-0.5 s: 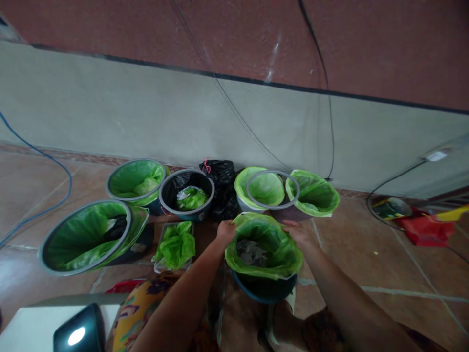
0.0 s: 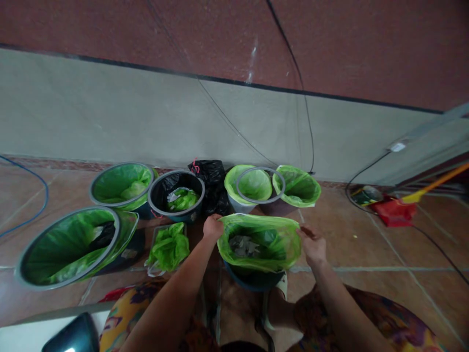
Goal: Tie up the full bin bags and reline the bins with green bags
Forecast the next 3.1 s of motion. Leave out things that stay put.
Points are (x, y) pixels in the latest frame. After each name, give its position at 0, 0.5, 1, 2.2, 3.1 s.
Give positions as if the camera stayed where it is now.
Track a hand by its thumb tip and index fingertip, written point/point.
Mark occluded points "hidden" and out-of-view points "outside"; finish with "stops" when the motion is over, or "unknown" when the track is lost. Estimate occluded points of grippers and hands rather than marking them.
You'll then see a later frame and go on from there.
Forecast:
full green drawstring bag: (259, 244) (259, 244) (259, 249) (256, 260) (260, 250)
left hand: (220, 223)/(223, 220) (242, 227)/(241, 216) (244, 228)/(239, 223) (270, 220)/(270, 226) (269, 217)/(268, 227)
right hand: (299, 229)/(302, 227) (275, 260)/(275, 268) (281, 269)/(280, 275) (311, 245)/(304, 246) (269, 221)/(263, 223)

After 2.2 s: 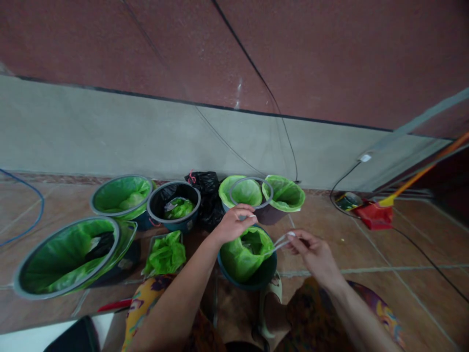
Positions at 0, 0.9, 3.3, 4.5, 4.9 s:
left hand: (256, 219)/(257, 224) (258, 218)/(257, 227) (257, 229)/(254, 238) (253, 236)/(259, 237) (254, 230)/(258, 231)
right hand: (289, 237)/(286, 240) (258, 222)/(253, 224) (254, 244)/(252, 240) (256, 237)/(250, 236) (256, 232)/(253, 232)

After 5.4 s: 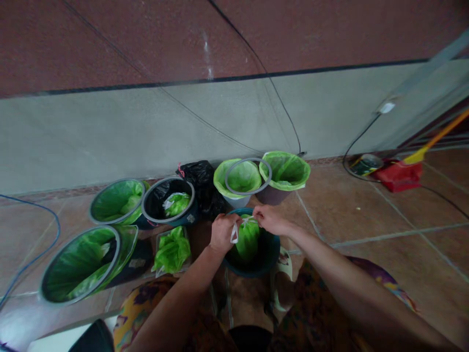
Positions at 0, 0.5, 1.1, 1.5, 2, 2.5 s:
left hand: (239, 223)/(241, 226) (233, 224)/(234, 227) (240, 212)/(237, 221) (256, 226)/(256, 228) (252, 220)/(249, 223) (248, 227)/(247, 226)

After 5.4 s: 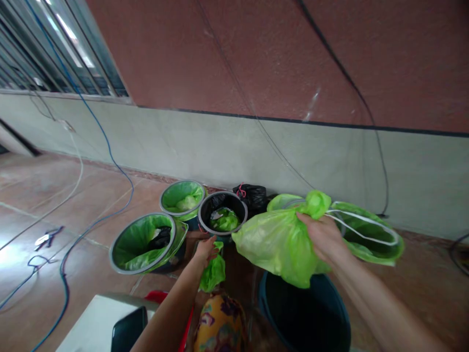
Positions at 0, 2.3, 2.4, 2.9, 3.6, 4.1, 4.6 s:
full green drawstring bag: (284, 242) (252, 198) stops
empty green bin bag: (213, 268) (209, 267) (209, 265) (254, 253) (371, 295) (368, 269) (340, 307)
left hand: (216, 235)/(215, 239) (200, 271)/(190, 266) (199, 272)/(188, 267) (208, 267)/(201, 260) (381, 295)/(339, 249) (317, 247)/(312, 244) (266, 217)/(260, 220)
right hand: (294, 212)/(292, 213) (221, 274)/(222, 275) (221, 268)/(220, 273) (270, 234)/(264, 233) (379, 244)/(365, 241) (408, 239)/(400, 244) (438, 244)/(433, 246)

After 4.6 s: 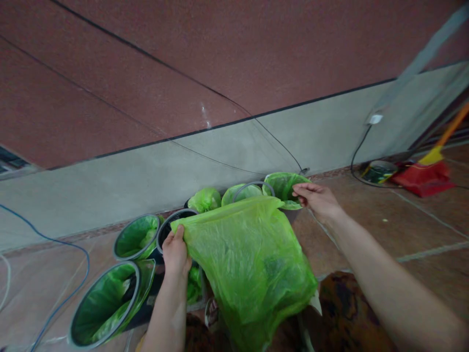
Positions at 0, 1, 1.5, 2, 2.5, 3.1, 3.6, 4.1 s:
empty green bin bag: (248, 262) (247, 239) (259, 263) (254, 268) (253, 268) (242, 251) (244, 236) (241, 233)
left hand: (186, 225)/(186, 228) (176, 229)/(178, 233) (238, 226)/(234, 211) (210, 219)/(211, 216) (231, 233)/(235, 236) (186, 224)/(188, 222) (176, 227)/(177, 223) (266, 242)/(260, 237)

